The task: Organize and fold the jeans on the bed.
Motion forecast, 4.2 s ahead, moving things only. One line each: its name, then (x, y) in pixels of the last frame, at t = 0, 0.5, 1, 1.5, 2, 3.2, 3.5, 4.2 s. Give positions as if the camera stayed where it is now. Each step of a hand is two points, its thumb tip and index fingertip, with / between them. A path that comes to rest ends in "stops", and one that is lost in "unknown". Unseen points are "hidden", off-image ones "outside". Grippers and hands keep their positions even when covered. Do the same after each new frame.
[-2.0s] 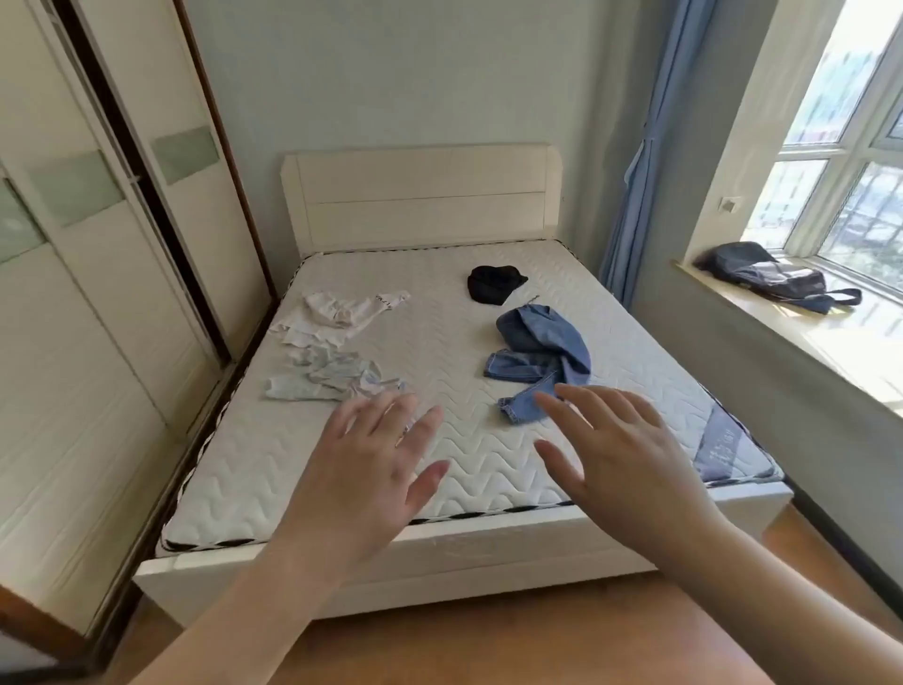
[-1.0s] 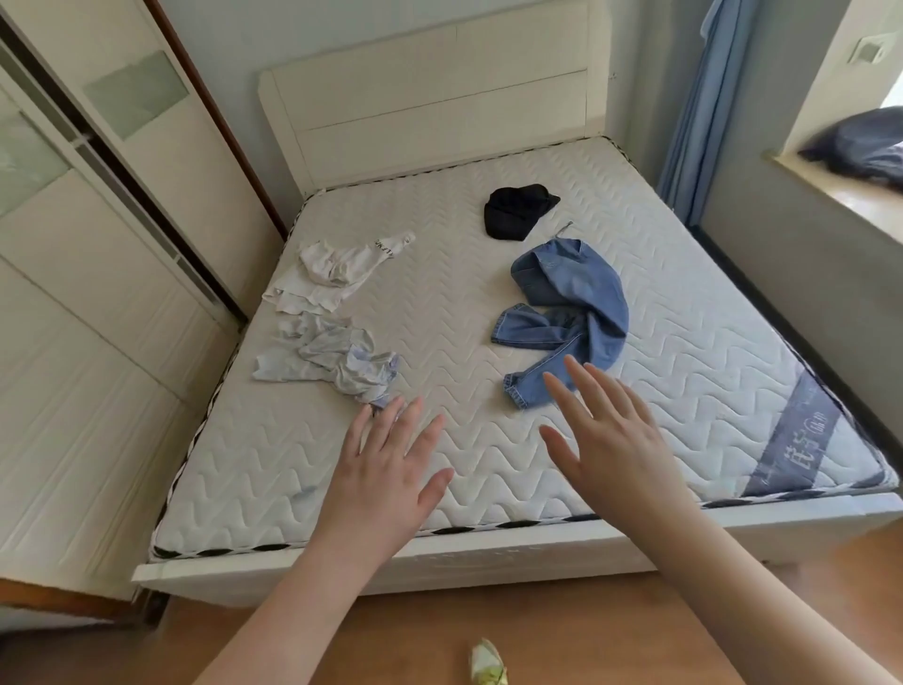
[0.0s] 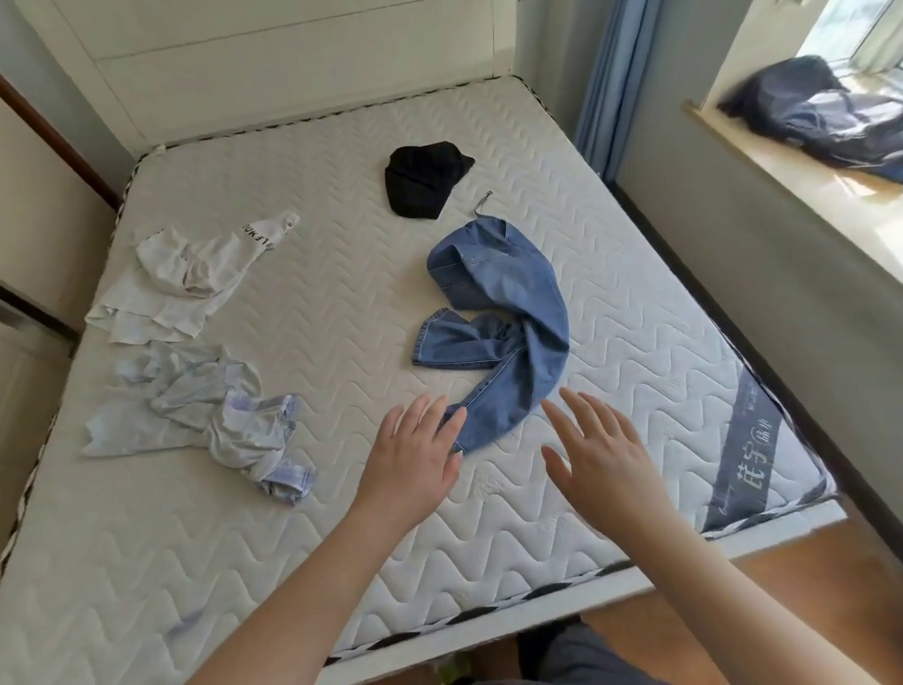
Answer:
blue jeans: (516, 318) (516, 318) (516, 318) (516, 318) (508, 338) (511, 433) (511, 429) (518, 454)
left hand: (453, 453)/(451, 415) (495, 399)/(492, 371) (515, 394)/(499, 351) (513, 398)/(495, 360) (508, 418)/(510, 408) (471, 383)/(437, 372) (471, 381)/(462, 378) (514, 484)/(515, 472)
right hand: (548, 450)/(553, 406) (541, 379)/(544, 344) (514, 352)/(538, 314) (520, 368)/(539, 336) (542, 397)/(529, 377) (552, 399)/(565, 381) (537, 366)/(556, 349) (567, 459)/(570, 455)

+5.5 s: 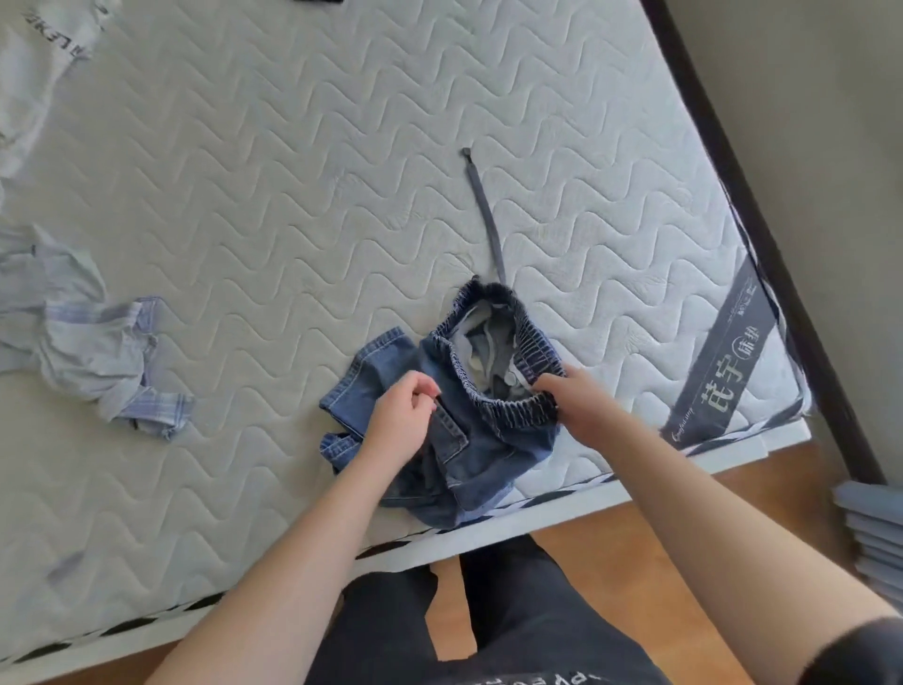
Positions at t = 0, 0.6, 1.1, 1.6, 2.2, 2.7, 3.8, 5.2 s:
blue jeans: (454, 431) (473, 432) (474, 449) (422, 479) (303, 467) outside hidden (283, 570)
left hand: (421, 395)/(440, 394) (452, 374)/(451, 357) (396, 398)/(397, 396) (249, 398)/(266, 407) outside unknown
right hand: (536, 392)/(526, 381) (583, 403)/(582, 421) (632, 436)/(626, 444) (550, 406)/(537, 382) (312, 86)/(371, 80) unknown

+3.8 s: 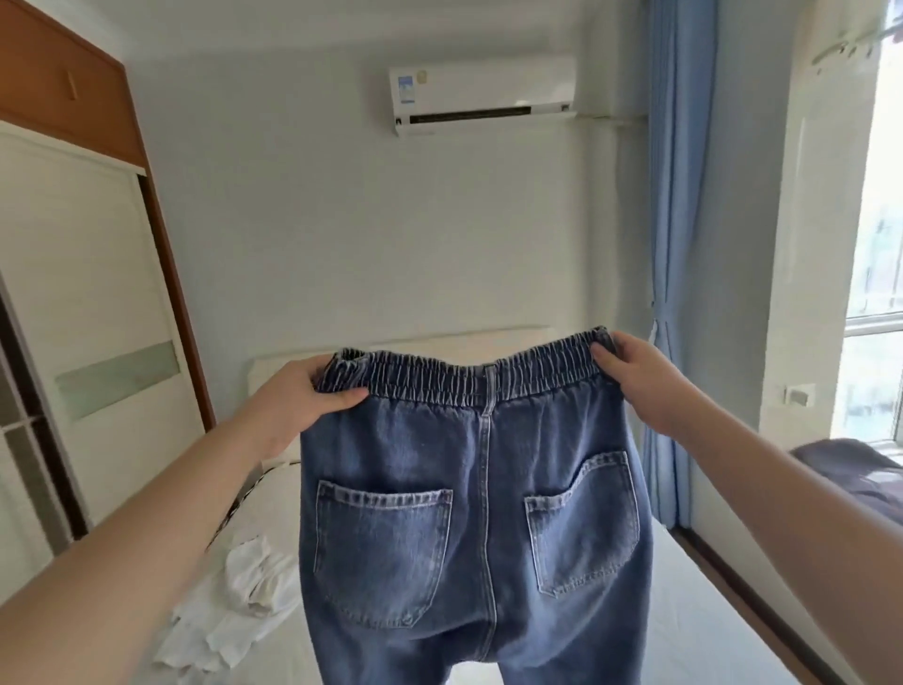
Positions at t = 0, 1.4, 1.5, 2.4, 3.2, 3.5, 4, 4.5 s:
blue jeans: (480, 537) outside outside outside outside outside outside outside
left hand: (372, 395)/(371, 372) outside outside outside outside outside outside outside
right hand: (589, 350)/(580, 356) outside outside outside outside outside outside outside

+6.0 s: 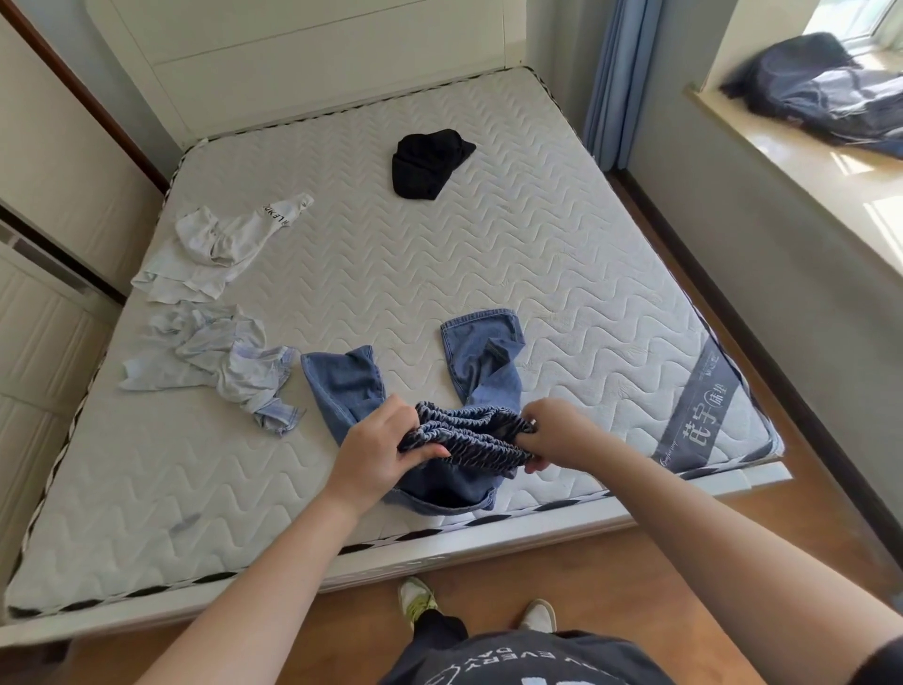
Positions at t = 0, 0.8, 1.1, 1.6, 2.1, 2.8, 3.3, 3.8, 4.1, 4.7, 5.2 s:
blue jeans: (444, 449) (442, 427) (447, 428) (435, 394) (416, 356) (638, 229) (574, 393) (468, 457) (420, 462) (355, 489) (347, 472)
left hand: (446, 442)/(405, 433) (441, 414)/(447, 316) (463, 398)/(454, 362) (433, 352)/(413, 297) (365, 306)/(346, 236) (388, 207)/(370, 170) (378, 409)/(380, 407) (292, 516)/(291, 503) (248, 537)/(248, 526) (187, 531)/(185, 522) (197, 499)/(188, 483)
right hand: (522, 438)/(527, 441) (493, 367)/(506, 392) (503, 364)/(489, 358) (524, 394)/(516, 408) (517, 338)/(495, 336) outside (610, 262)/(607, 277) (476, 356)/(475, 373) (408, 382)/(406, 383) (332, 408)/(324, 411) (279, 427)/(278, 405)

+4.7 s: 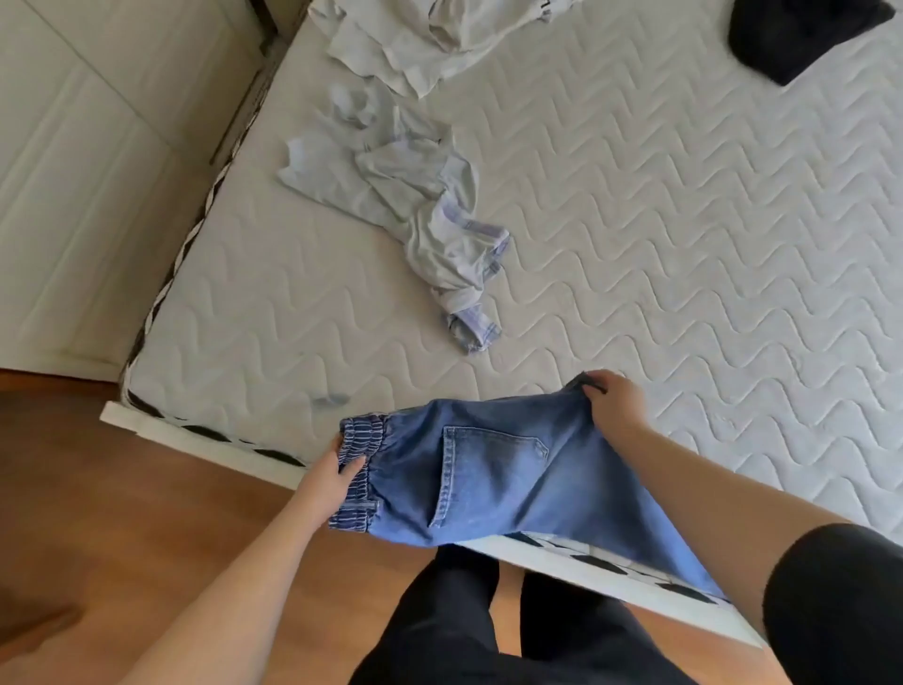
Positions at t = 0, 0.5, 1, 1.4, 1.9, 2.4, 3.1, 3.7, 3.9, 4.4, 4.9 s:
blue jeans: (543, 473) (525, 433) (543, 459) (543, 459) (543, 459) (543, 459) (524, 434) (515, 423) (523, 420) (557, 429) (604, 450)
left hand: (364, 455)/(357, 431) (361, 392)/(354, 364) (425, 404)/(424, 370) (426, 407)/(432, 372) (496, 419)/(495, 390) (681, 554)/(714, 507) (675, 479)/(696, 473) (617, 457)/(619, 462) (689, 501)/(696, 505) (790, 561)/(811, 543) (892, 470)/outside
right hand: (590, 391)/(574, 385) (485, 355)/(489, 321) (484, 391)/(487, 359) (485, 390)/(486, 358) (572, 435)/(572, 402) (787, 600)/(828, 590) (746, 538)/(731, 519) (755, 561)/(768, 551) (776, 594)/(815, 617) (871, 569)/(872, 570) (865, 513)/(869, 511)

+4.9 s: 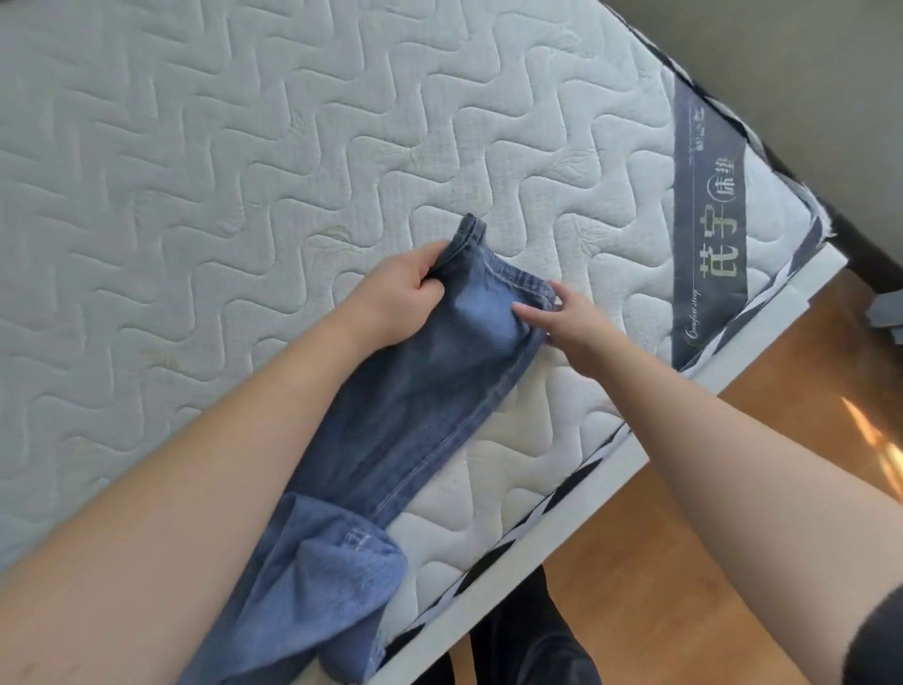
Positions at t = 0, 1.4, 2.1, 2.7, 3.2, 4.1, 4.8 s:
blue jeans: (339, 487) (393, 459) (366, 461) (366, 460) (351, 468) (382, 468) (408, 437)
left hand: (430, 286)/(472, 262) (475, 243)/(460, 232) (360, 366)/(338, 344) (289, 404)/(283, 408) (252, 479)/(247, 459) (368, 380)/(361, 366) (505, 205)/(498, 200)
right hand: (508, 311)/(527, 288) (591, 278)/(595, 276) (487, 389)/(498, 417) (456, 470)/(461, 502) (419, 504)/(443, 528) (505, 408)/(513, 413) (610, 280)/(617, 274)

